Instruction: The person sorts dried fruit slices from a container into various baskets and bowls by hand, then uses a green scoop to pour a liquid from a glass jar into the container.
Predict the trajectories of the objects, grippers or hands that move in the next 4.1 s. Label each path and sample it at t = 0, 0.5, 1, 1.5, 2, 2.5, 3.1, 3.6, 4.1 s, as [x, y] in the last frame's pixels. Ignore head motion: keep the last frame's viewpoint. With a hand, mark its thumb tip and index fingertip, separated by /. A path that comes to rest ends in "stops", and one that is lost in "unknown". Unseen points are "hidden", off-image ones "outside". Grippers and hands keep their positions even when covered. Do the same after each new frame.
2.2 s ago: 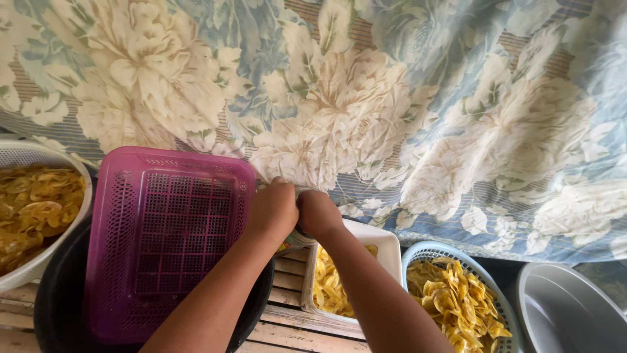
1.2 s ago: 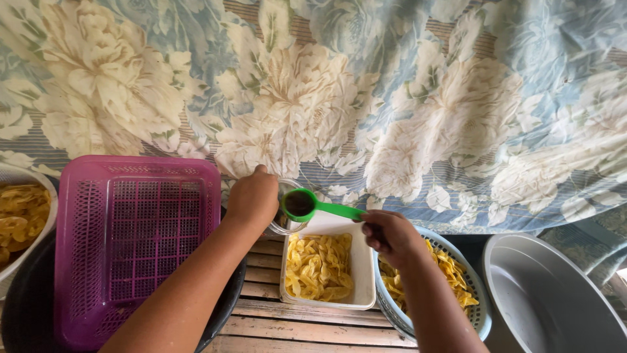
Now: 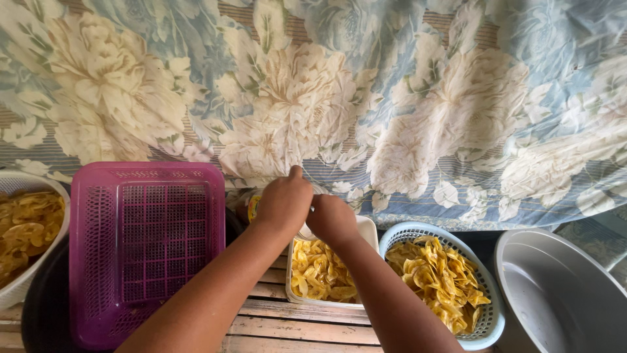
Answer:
green plastic scoop: [340, 223] [327, 205] [361, 238] [321, 207] [310, 208] [350, 211] [362, 222] [337, 211] [314, 200]
left hand: [297, 196]/[295, 196] [296, 194]/[296, 194] [284, 194]/[287, 190] [290, 195]/[290, 194] [294, 198]/[293, 197] [285, 195]/[289, 191] [281, 196]/[286, 191] [292, 196]/[293, 195] [280, 189]/[282, 189]
right hand: [307, 209]/[307, 212] [367, 211]/[363, 217] [396, 253]/[395, 247] [348, 214]/[347, 206] [317, 205]/[313, 211] [404, 222]/[399, 226] [396, 241]/[392, 235] [304, 208]/[305, 207] [361, 202]/[365, 210]

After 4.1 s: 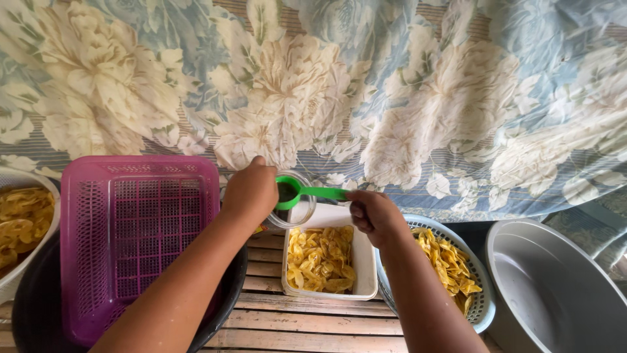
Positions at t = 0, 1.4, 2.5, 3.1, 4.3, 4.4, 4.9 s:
clear glass jar: [289, 203] [267, 216] [257, 207] stops
green plastic scoop: [304, 192] [266, 206] stops
white square container of fruit slices: [329, 253] [329, 253] [329, 250] [340, 242] [339, 239] [333, 245] [337, 251]
left hand: [269, 181]/[271, 181] [240, 199]/[238, 181] [294, 259]/[285, 259] [290, 252]/[287, 251] [288, 244]/[286, 238] [289, 248]/[291, 249] [293, 255]/[293, 257]
right hand: [351, 193]/[355, 201] [305, 204]/[306, 187] [373, 257]/[375, 243] [382, 253]/[393, 230] [384, 257]/[393, 226] [381, 269]/[389, 241] [387, 273]/[391, 246]

